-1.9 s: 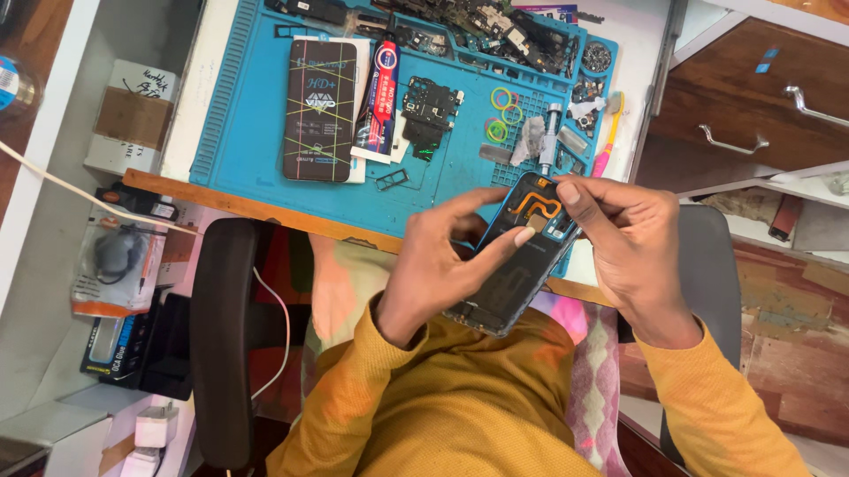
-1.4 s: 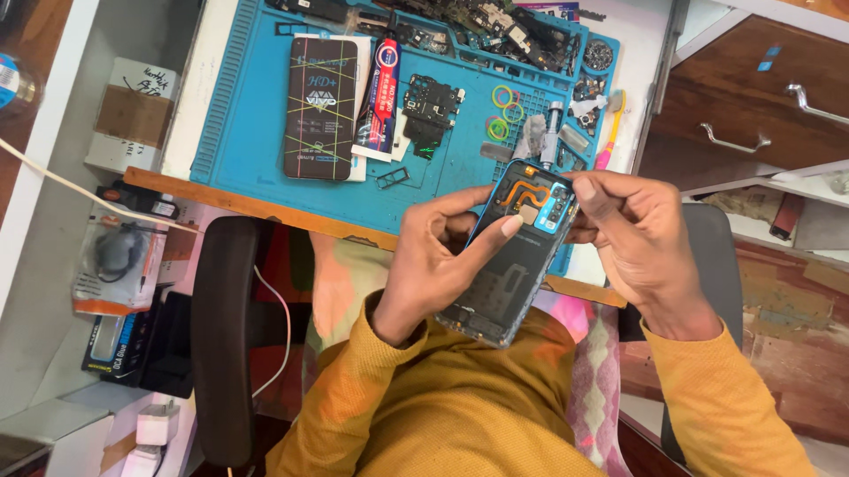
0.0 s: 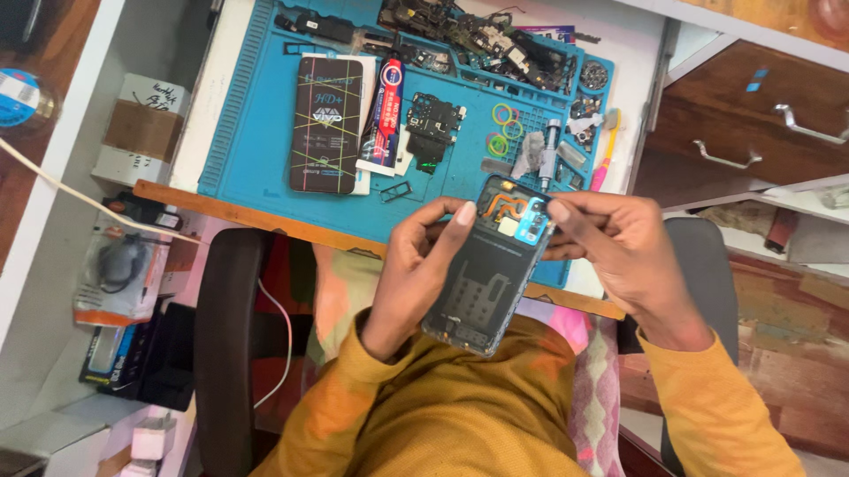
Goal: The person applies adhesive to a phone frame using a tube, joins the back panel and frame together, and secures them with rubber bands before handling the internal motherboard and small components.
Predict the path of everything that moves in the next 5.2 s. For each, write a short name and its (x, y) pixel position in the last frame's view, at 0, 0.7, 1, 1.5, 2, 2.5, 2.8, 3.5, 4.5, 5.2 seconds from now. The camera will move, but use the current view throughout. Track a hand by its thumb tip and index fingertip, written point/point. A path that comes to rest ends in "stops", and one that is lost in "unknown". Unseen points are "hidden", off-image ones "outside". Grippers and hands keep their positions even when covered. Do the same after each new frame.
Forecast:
blue phone with exposed frame: (488, 266) (419, 168) (404, 162) (415, 156) (401, 166) (426, 191) (435, 243) (395, 205) (355, 191) (457, 233)
yellow-green rubber band: (512, 130) (512, 130) (469, 141) (447, 177) (485, 149) (536, 161) (487, 200) (433, 201) (379, 183) (432, 226)
left hand: (471, 210)/(485, 219) (428, 154)/(410, 88) (433, 164)/(435, 140) (439, 177)/(436, 169) (418, 186)/(407, 190) (440, 199)/(434, 131) (450, 248)/(461, 210) (406, 189)/(415, 130) (346, 146)/(355, 143) (449, 205)/(470, 171)
right hand: (559, 209)/(538, 203) (510, 128)/(514, 119) (479, 141)/(483, 135) (468, 164)/(465, 170) (601, 102)/(522, 61) (506, 217)/(514, 85) (475, 262)/(458, 138) (443, 281)/(423, 210) (448, 217)/(428, 196) (463, 186)/(462, 186)

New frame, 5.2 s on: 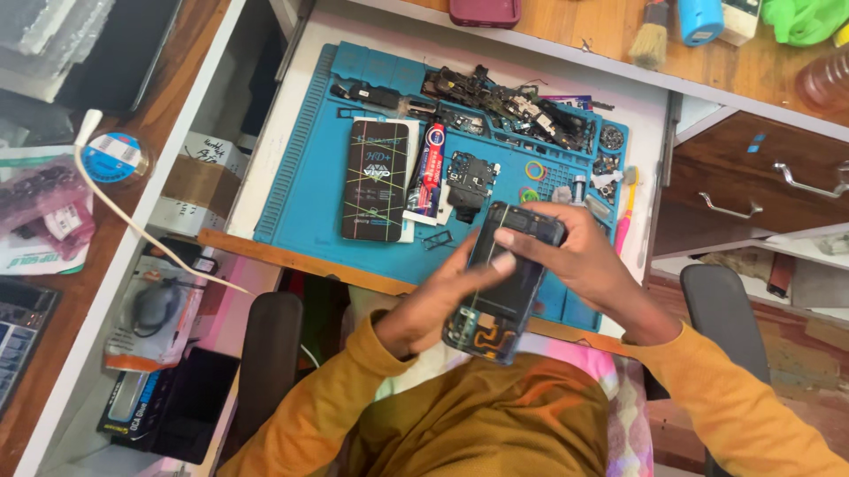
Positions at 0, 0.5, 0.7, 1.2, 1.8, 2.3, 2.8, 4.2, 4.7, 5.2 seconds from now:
blue phone with exposed frame: (504, 282) (472, 266) (471, 265) (468, 251) (408, 217) (487, 258) (499, 291) (422, 250) (426, 240) (446, 251)
yellow-green rubber band: (480, 276) (455, 260) (455, 256) (450, 227) (384, 201) (461, 251) (481, 275) (393, 237) (406, 250) (422, 235)
pink rubber band: hidden hidden (547, 182) (552, 192) (481, 237) (636, 181) (536, 259) (440, 237) (437, 226) (461, 243)
yellow rubber band: (535, 170) (535, 170) (535, 170) (535, 170) (535, 170) (535, 170) (535, 170) (535, 170) (524, 168) (485, 202)
left hand: (502, 259)/(513, 226) (474, 240)/(487, 213) (478, 245)/(455, 181) (489, 245)/(497, 221) (437, 214)/(430, 220) (497, 255)/(472, 193) (512, 288)/(531, 269) (419, 210)/(426, 206) (383, 200)/(423, 185) (440, 216)/(439, 179)
right hand: (509, 240)/(506, 239) (566, 184)/(548, 175) (559, 180)/(544, 172) (545, 191)/(546, 194) (539, 252)/(529, 266) (596, 239)/(591, 128) (521, 319)/(495, 205) (495, 265)/(469, 258) (539, 183)/(539, 166) (500, 212)/(497, 204)

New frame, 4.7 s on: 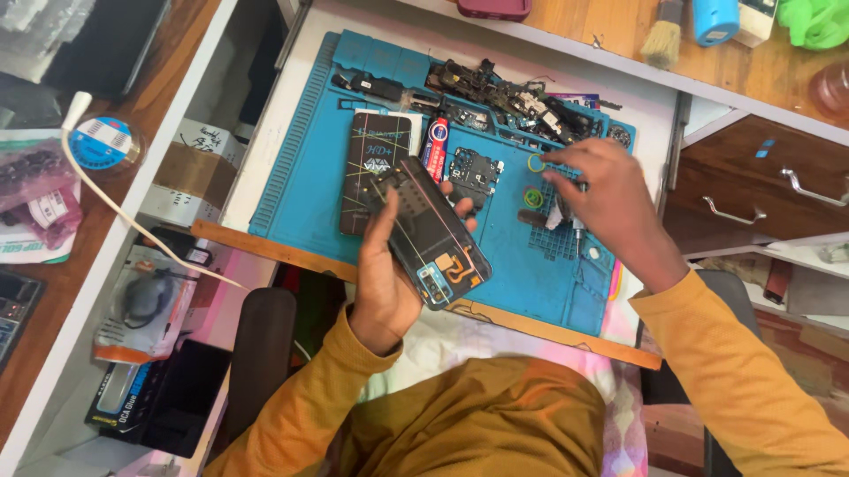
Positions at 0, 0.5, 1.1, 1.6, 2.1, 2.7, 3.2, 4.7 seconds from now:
blue phone with exposed frame: (430, 233) (450, 246) (442, 245) (470, 289) (492, 306) (506, 297) (487, 286) (504, 286)
yellow-green rubber band: (409, 242) (426, 228) hidden hidden hidden (480, 279) hidden (488, 273)
pink rubber band: (442, 220) (467, 238) (462, 240) (489, 292) (503, 326) (521, 301) (489, 250) (513, 303)
yellow rubber band: (536, 163) (493, 196) (500, 235) (596, 216) (513, 286) (517, 298) (570, 269) (513, 278)
left hand: (388, 190)/(429, 176) (446, 209)/(447, 171) (447, 227)/(432, 229) (498, 293)/(490, 233) (509, 386)/(516, 233) (521, 345)/(500, 229) (504, 298)/(473, 207) (501, 333)/(505, 221)
right hand: (548, 179)/(549, 162) (507, 208)/(504, 199) (604, 227)/(547, 236) (581, 271)/(554, 158) (523, 325)/(482, 259) (539, 345)/(508, 291) (634, 316)/(618, 243) (540, 311)/(504, 252)

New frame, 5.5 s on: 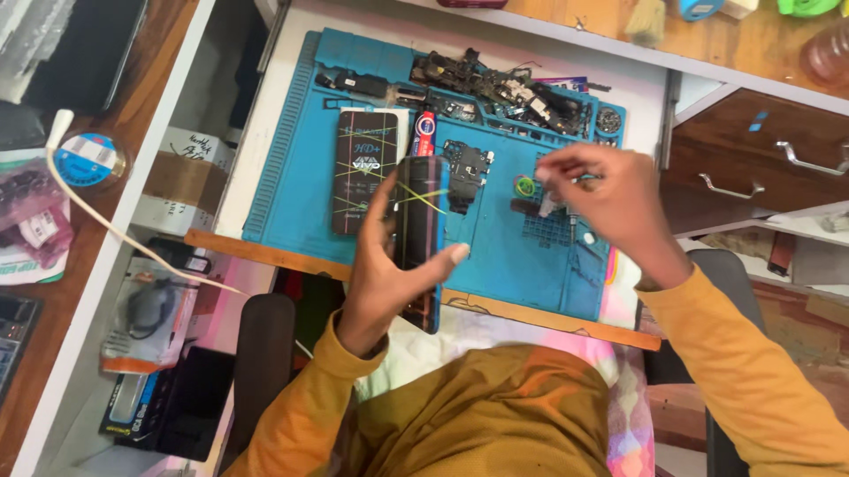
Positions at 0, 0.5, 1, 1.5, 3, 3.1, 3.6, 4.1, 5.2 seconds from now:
blue phone with exposed frame: (419, 242) (413, 231) (420, 228) (423, 231) (418, 226) (418, 230) (471, 269) (499, 284) (505, 270)
yellow-green rubber band: (427, 240) (397, 223) (397, 224) (399, 222) hidden hidden hidden (476, 274) hidden
pink rubber band: (430, 232) (421, 223) (436, 220) (440, 219) (431, 199) (431, 206) (476, 240) (522, 265) (527, 257)
yellow rubber band: (421, 199) (412, 187) (415, 184) (412, 189) (402, 183) (403, 187) (466, 230) (494, 247) (517, 220)
green rubber band: (525, 186) (531, 178) (536, 173) (511, 197) (478, 252) (496, 279) (520, 398) (588, 248) (572, 216)
left hand: (461, 253)/(408, 165) (425, 229)/(419, 177) (433, 232)/(413, 165) (450, 233)/(463, 199) (450, 231)/(442, 235) (444, 237)/(436, 245) (488, 321)/(464, 305) (528, 298)/(488, 212) (513, 263)/(526, 227)
right hand: (546, 172)/(547, 162) (539, 186)/(547, 175) (535, 171)/(538, 159) (515, 197)/(508, 189) (520, 248)/(522, 280) (556, 285)/(560, 324) (507, 404)/(479, 340) (562, 249)/(558, 210) (556, 210)/(566, 198)

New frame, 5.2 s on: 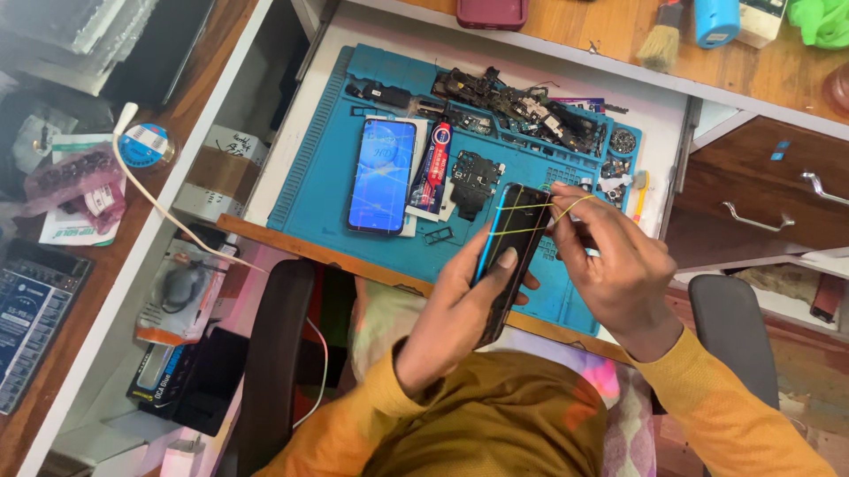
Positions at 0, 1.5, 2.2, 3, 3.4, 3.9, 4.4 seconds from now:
blue phone with exposed frame: (507, 262) (501, 254) (507, 267) (472, 256) (502, 285) (478, 273) (498, 257)
pink rubber band: (528, 252) hidden hidden (485, 273) (484, 263) (483, 252) (509, 248)
yellow rubber band: (523, 219) (547, 166) stops
green rubber band: (568, 212) (564, 159) (557, 227) (551, 228) (501, 281) (535, 304) (533, 290)
left hand: (514, 256)/(530, 225) (505, 274)/(515, 224) (511, 304)/(500, 190) (445, 272)/(484, 188) (470, 290)/(487, 257) (484, 300)/(472, 246) (532, 297)/(473, 224)
right hand: (558, 210)/(567, 198) (547, 202)/(549, 160) (539, 242)/(530, 223) (528, 237)/(528, 216) (503, 337)/(489, 249) (630, 367)/(579, 371) (531, 332)/(634, 139)

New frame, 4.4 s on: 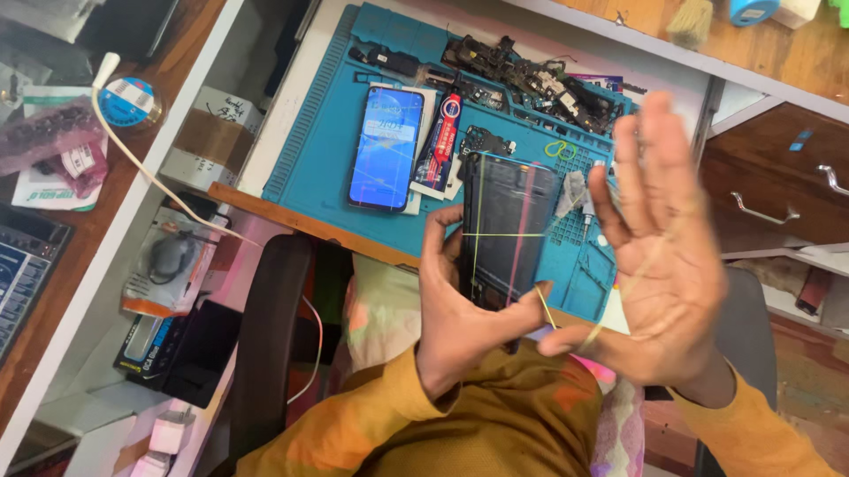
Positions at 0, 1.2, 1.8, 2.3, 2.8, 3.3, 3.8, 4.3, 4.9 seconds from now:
blue phone with exposed frame: (508, 245) (503, 244) (533, 256) (532, 259) (540, 244) (527, 271) (529, 270) (530, 262) (521, 254)
yellow-green rubber band: (476, 232) hidden (550, 272) (548, 272) (564, 239) (540, 269) (541, 269) (549, 260) (533, 255)
pink rubber band: (520, 236) hidden (539, 246) (536, 250) (523, 244) (496, 258) (497, 259) (496, 255) (490, 246)
green rubber band: (550, 285) (525, 214) (547, 242) (545, 244) (540, 235) (528, 256) (529, 259) (530, 257) (517, 249)
left hand: (543, 290)/(481, 209) (505, 275)/(540, 230) (513, 275)/(517, 246) (510, 279)/(512, 253) (499, 254)/(498, 248) (481, 243)/(492, 241) (482, 244)/(486, 243) (481, 245)/(482, 244) (477, 241)/(485, 225)
right hand: (545, 329)/(677, 121) (551, 218)/(578, 145) (582, 196)/(575, 168) (582, 200)/(574, 170) (594, 210)/(580, 176) (585, 259)/(574, 214) (579, 278)/(572, 223) (577, 272)/(574, 225) (570, 280)/(567, 215)

